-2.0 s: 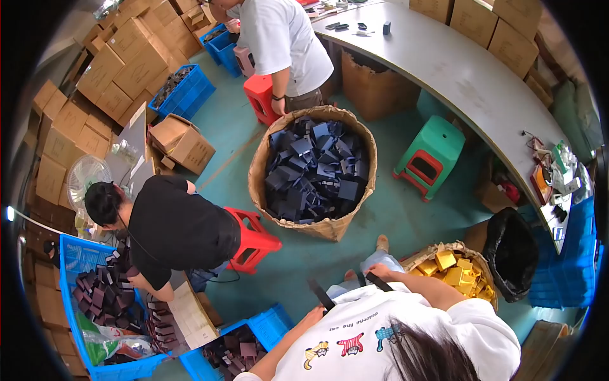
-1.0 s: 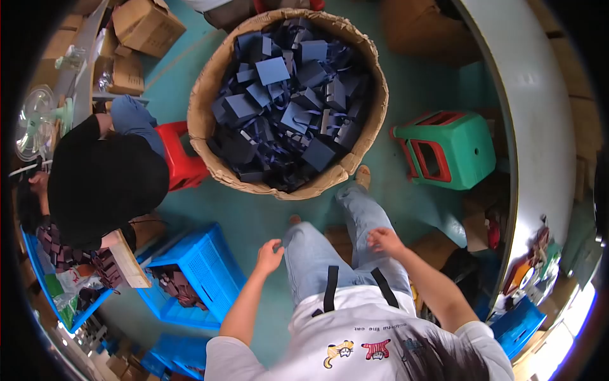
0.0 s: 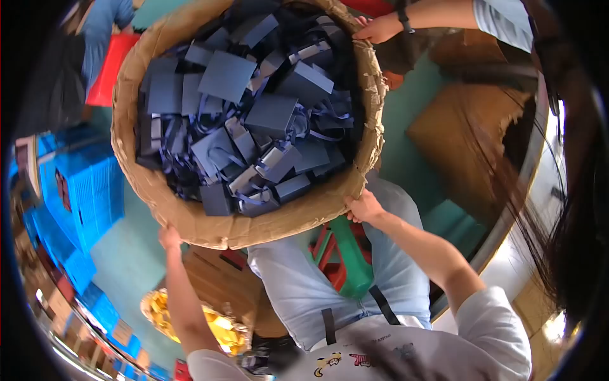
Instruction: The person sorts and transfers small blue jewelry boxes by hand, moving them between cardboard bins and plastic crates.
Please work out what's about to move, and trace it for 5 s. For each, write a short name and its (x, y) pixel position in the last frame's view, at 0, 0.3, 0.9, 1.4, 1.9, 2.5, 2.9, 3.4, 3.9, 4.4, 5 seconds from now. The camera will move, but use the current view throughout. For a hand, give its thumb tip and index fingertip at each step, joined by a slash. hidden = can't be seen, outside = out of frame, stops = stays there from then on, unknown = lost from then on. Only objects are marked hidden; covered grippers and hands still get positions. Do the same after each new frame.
round cardboard bin of dark blue boxes: (249, 114) (252, 122) (259, 121) stops
left hand: (170, 217)/(175, 226) (178, 225)/(183, 234) (186, 232)/(185, 243) (215, 58)/(203, 40) (202, 132)/(209, 111) (272, 59)/(266, 48) (271, 113)/(269, 105) (292, 72)/(284, 68) (326, 49)/(333, 37) (314, 118)/(314, 108) (267, 46)/(264, 28)
right hand: (348, 197)/(347, 200) (360, 191)/(359, 192) (342, 106)/(345, 106) (269, 21)/(282, 16) (282, 119)/(282, 101) (322, 35)/(329, 21) (343, 51)/(340, 45) (327, 85)/(330, 79) (340, 117)/(346, 113) (353, 54)/(357, 44) (298, 45)/(303, 31)

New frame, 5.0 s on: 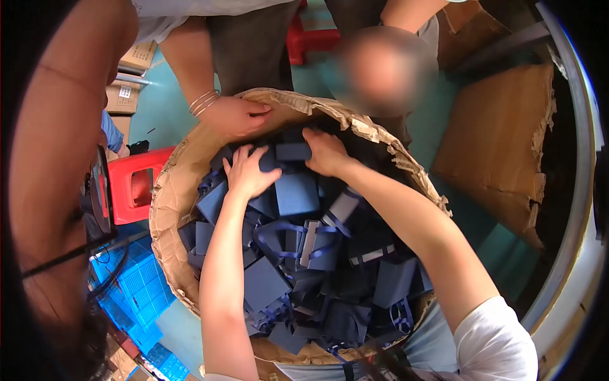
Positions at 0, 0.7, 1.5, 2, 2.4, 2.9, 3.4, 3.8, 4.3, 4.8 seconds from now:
dark blue jewelry box with ribbon: hidden hidden hidden hidden (333, 223) (302, 288) hidden hidden hidden hidden
left hand: (277, 176)/(264, 149) (257, 294)/(238, 261) (317, 152)/(306, 118) (324, 175)/(323, 157) (341, 256)/(342, 222) (322, 300)/(326, 268) (265, 333)/(259, 309) (274, 372)/(264, 357) outside/(360, 380) (418, 343)/(427, 329)
right hand: (312, 162)/(312, 139) (310, 284)/(297, 268) (352, 135)/(354, 121) (356, 152)/(346, 135) (351, 221)/(340, 204) (328, 286)/(313, 269) (404, 225)/(424, 200) (389, 184)/(393, 177) (276, 296)/(301, 265) (397, 212)/(415, 202)

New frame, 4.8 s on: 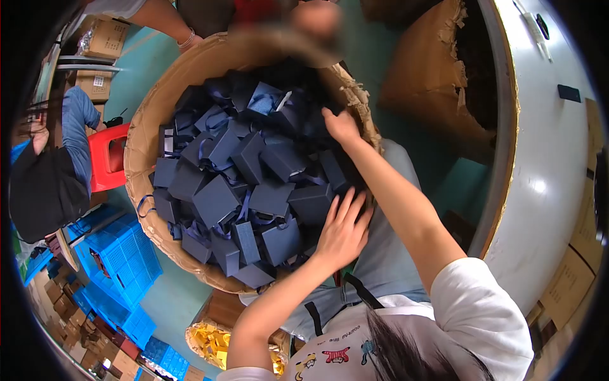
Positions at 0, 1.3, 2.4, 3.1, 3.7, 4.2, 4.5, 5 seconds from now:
round cardboard bin of dark blue boxes: (252, 164) (252, 164) (249, 159) (233, 171) stops
left hand: (367, 231)/(371, 210) (217, 243)/(205, 224) (210, 275)/(213, 270) (321, 315)/(323, 312) (270, 318)/(274, 313) (273, 350)/(280, 344) (276, 356)/(279, 351) (276, 361)/(276, 356)
right hand: (323, 110)/(343, 107) (215, 173)/(238, 128) (311, 183)/(309, 156) (289, 291)/(281, 287) (270, 312)/(266, 305) (221, 345)/(222, 340) (219, 356)/(221, 353) (197, 366)/(198, 361)

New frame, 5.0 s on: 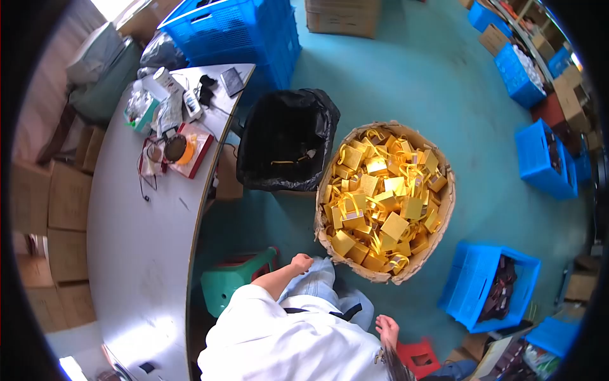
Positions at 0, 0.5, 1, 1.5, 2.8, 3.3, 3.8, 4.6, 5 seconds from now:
left hand: (315, 260)/(315, 262) (371, 257)/(369, 260) (438, 264)/(432, 264) (464, 199)/(461, 203) (366, 10)/(363, 11) outside outside outside outside
right hand: (385, 318)/(383, 316) (423, 318)/(421, 319) (462, 296)/(459, 297) (505, 245)/(502, 246) (447, 63)/(448, 65) outside outside outside outside

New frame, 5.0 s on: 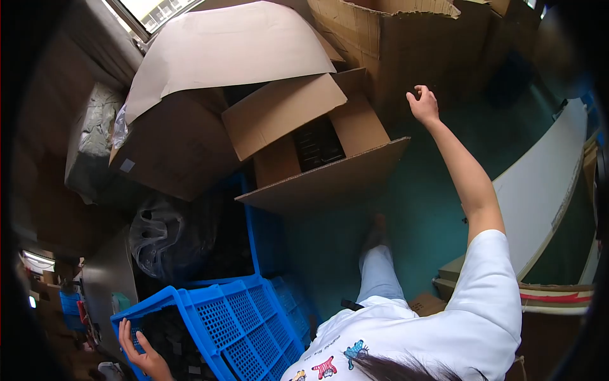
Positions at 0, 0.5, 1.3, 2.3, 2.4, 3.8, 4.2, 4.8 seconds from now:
large empty cardboard box: (390, 43) (392, 1) (399, 13) (497, 18) (497, 13) hidden hidden hidden
left hand: (137, 333)/(128, 323) (294, 40)/(292, 36) outside/(344, 2) (339, 45)/(352, 51) (344, 51)/(357, 57) unknown
right hand: (411, 94)/(420, 86) (383, 23)/(393, 30) (442, 86)/(439, 87) (336, 152)/(408, 95) (317, 166)/(386, 115) unknown

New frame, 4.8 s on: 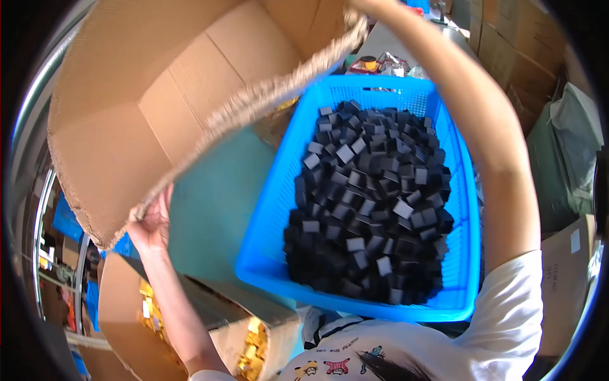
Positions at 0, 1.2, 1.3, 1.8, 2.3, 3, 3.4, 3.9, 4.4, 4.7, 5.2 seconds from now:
large empty cardboard box: (190, 100) (197, 148) (194, 138) (193, 77) (207, 61) (232, 40) (234, 31) (259, 37) (267, 40) (272, 43) (288, 47)
left hand: (143, 201)/(156, 185) (180, 192)/(187, 193) (182, 183)/(188, 185) (182, 110)/(186, 111) (201, 75)/(204, 76) (225, 59)/(226, 61) (226, 48)/(228, 50) (247, 49)/(249, 55) (246, 48)/(247, 54) (248, 50)/(249, 55) (267, 53)/(268, 57)
right hand: outside (224, 119)/(225, 118) (218, 111)/(219, 109) (211, 59)/(212, 59) (207, 49)/(210, 47) (232, 19)/(235, 17) (242, 9)/(244, 8) (274, 21)/(277, 22) (298, 38)/(302, 40) (292, 52)/(293, 54) (322, 56)/(322, 57)

